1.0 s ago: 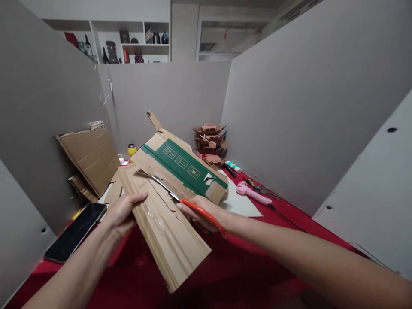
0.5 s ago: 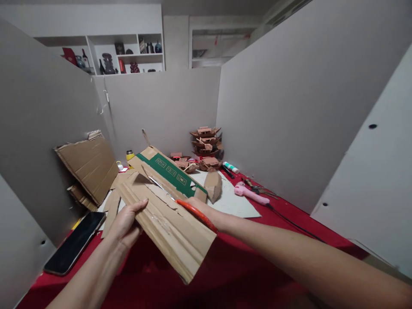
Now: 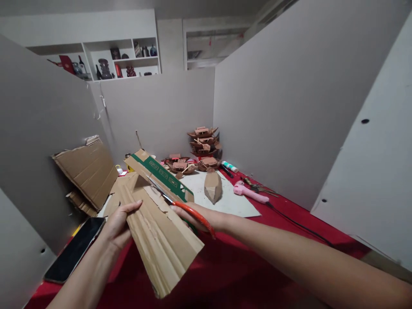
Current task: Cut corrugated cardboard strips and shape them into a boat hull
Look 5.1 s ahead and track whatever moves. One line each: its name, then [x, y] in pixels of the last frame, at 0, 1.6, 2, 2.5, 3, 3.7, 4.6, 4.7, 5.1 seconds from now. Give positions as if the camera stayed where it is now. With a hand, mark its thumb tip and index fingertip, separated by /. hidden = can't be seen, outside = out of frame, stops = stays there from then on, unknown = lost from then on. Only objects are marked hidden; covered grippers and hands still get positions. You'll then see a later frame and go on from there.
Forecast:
orange and green scissors: [175, 203] [194, 186] [197, 192] [210, 192] [208, 200] [207, 200] [213, 196] stops
long creased cardboard strip: [158, 233] [138, 220] stops
cardboard sheet with green printed band: [160, 176] [179, 183] [174, 180] [110, 144] [107, 154] [118, 168] [132, 167] stops
tapered cardboard piece with black print: hidden hidden hidden [185, 187] [185, 187] [185, 187] [177, 180] [173, 179] [158, 174]
left hand: [145, 205]/[149, 199] [119, 192]/[101, 184] [156, 186]/[151, 193] [91, 161]/[92, 163] [93, 160]/[89, 157] [94, 173]/[78, 162] [172, 210]/[170, 203] [166, 208]/[163, 200] [150, 190]/[147, 189]
right hand: [168, 209]/[176, 224] [186, 186]/[195, 201] [191, 199]/[205, 206] [204, 196]/[211, 207] [203, 206]/[214, 216] [202, 207]/[213, 216] [207, 201]/[218, 211] [208, 201]/[219, 210] [205, 202]/[216, 212]

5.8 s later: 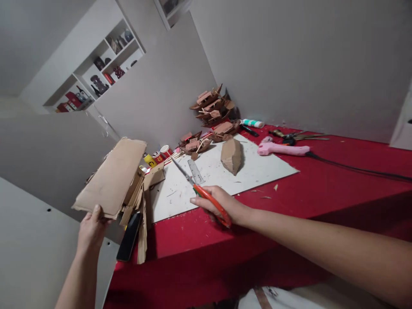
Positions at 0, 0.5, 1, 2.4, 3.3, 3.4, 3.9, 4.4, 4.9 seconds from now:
orange and green scissors: [197, 188] [151, 206] [152, 205] [210, 198] [235, 188] [238, 184] [210, 176] [203, 188] [203, 188]
long creased cardboard strip: [142, 227] [141, 231] [150, 229] [191, 217] [206, 196] [207, 197] [167, 187] [169, 178] [160, 152]
tapered cardboard piece with black print: [113, 178] [108, 190] [118, 189] [135, 185] stops
left hand: [102, 205]/[101, 212] [102, 219]/[105, 225] [116, 213]/[120, 215] [182, 203]/[186, 201] [201, 208]/[203, 203] [203, 209]/[204, 202] [166, 193]/[165, 192] [169, 184]/[169, 183] [185, 178]/[184, 179]
right hand: [190, 201]/[202, 204] [146, 218]/[158, 213] [159, 219]/[158, 212] [205, 218]/[213, 208] [222, 205]/[232, 197] [225, 203]/[232, 196] [210, 185]/[220, 187] [190, 175]/[191, 176] [180, 176]/[186, 175]

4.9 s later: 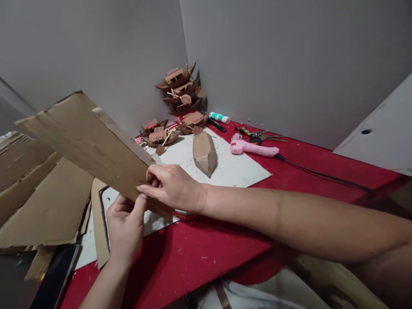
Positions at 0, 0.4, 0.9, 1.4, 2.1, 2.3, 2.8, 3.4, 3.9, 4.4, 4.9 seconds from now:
long creased cardboard strip: [97, 150] [88, 147] [139, 184] [152, 193] [154, 191] [157, 191] [159, 167] [159, 170] [157, 194] [168, 235] [173, 236]
left hand: [148, 192]/[146, 191] [149, 202]/[148, 208] [143, 198]/[142, 190] [152, 200]/[156, 198] [147, 198]/[152, 193] [150, 199]/[154, 192] [168, 218]/[164, 209] [162, 215]/[168, 218] [149, 200]/[140, 183] [153, 208]/[158, 196] [149, 205]/[166, 204]
right hand: [141, 189]/[149, 185] [139, 189]/[144, 187] [146, 179]/[145, 183] [165, 216]/[168, 215] [162, 183]/[166, 177] [163, 210]/[165, 212] [171, 198]/[174, 206] [171, 203]/[179, 211] [169, 213]/[172, 220] [159, 207]/[164, 207] [166, 210]/[163, 211]

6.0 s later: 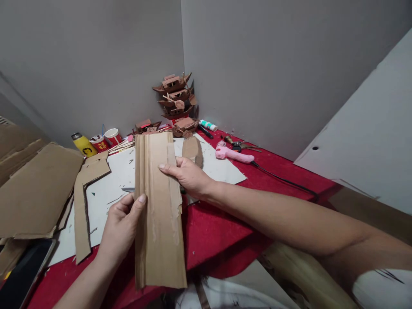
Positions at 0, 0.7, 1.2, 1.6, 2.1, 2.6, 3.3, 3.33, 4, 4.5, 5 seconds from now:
long creased cardboard strip: [160, 209] [214, 85] [152, 218] [153, 206] [149, 202] [146, 203] [153, 201] [153, 200] [158, 180] [153, 209] [133, 180]
left hand: [147, 198]/[151, 195] [101, 189]/[103, 181] [132, 198]/[132, 185] [133, 197]/[134, 191] [145, 204]/[144, 197] [142, 196]/[142, 194] [146, 198]/[152, 207] [146, 197]/[153, 206] [131, 187]/[133, 184] [126, 187]/[155, 188] [120, 173]/[122, 174]
right hand: [156, 168]/[155, 171] [202, 124]/[191, 119] [155, 219]/[141, 220] [147, 189]/[144, 194] [152, 207]/[148, 207] [148, 199]/[147, 199] [147, 192]/[151, 198] [147, 192]/[150, 197] [157, 164]/[158, 179] [163, 186]/[146, 181] [158, 160]/[157, 173]

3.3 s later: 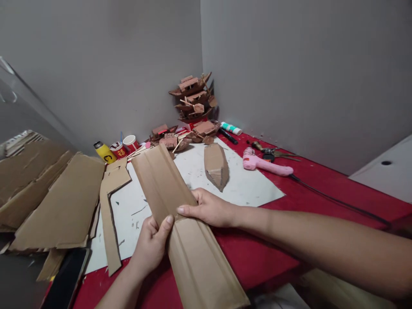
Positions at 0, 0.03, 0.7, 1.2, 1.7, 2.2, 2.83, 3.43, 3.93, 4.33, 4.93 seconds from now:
long creased cardboard strip: [182, 221] [182, 220] [187, 201] [189, 239] [161, 200] [175, 164] [179, 190] [183, 160] [166, 227] [201, 234] [214, 232]
left hand: [174, 217]/[180, 226] [174, 217]/[181, 224] [159, 206]/[159, 200] [158, 214]/[186, 211] [148, 193]/[149, 192] [175, 200]/[180, 203] unknown
right hand: [177, 215]/[179, 218] [177, 215]/[179, 218] [186, 184]/[185, 198] [198, 213]/[177, 206] [189, 182]/[186, 192] [191, 182]/[192, 189] [194, 212]/[176, 208] [190, 208]/[178, 202] [189, 240]/[180, 240] [192, 187]/[182, 185] [198, 187]/[192, 190]

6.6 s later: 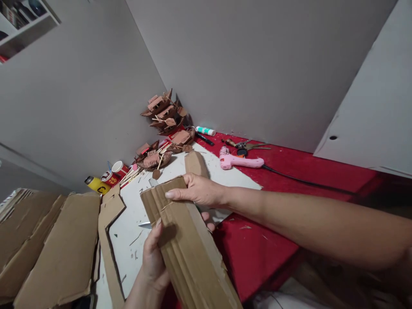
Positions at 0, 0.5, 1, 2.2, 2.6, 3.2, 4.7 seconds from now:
long creased cardboard strip: [188, 246] [170, 248] hidden [141, 223] [60, 235] [162, 221] [163, 215]
left hand: [163, 218]/[186, 215] [141, 225]/[158, 220] unknown
right hand: [167, 196]/[170, 205] [167, 194]/[164, 193] [167, 192]/[169, 200] [175, 224]/[179, 221] [168, 195]/[166, 201] [164, 213]/[176, 212] [179, 238]/[178, 231]

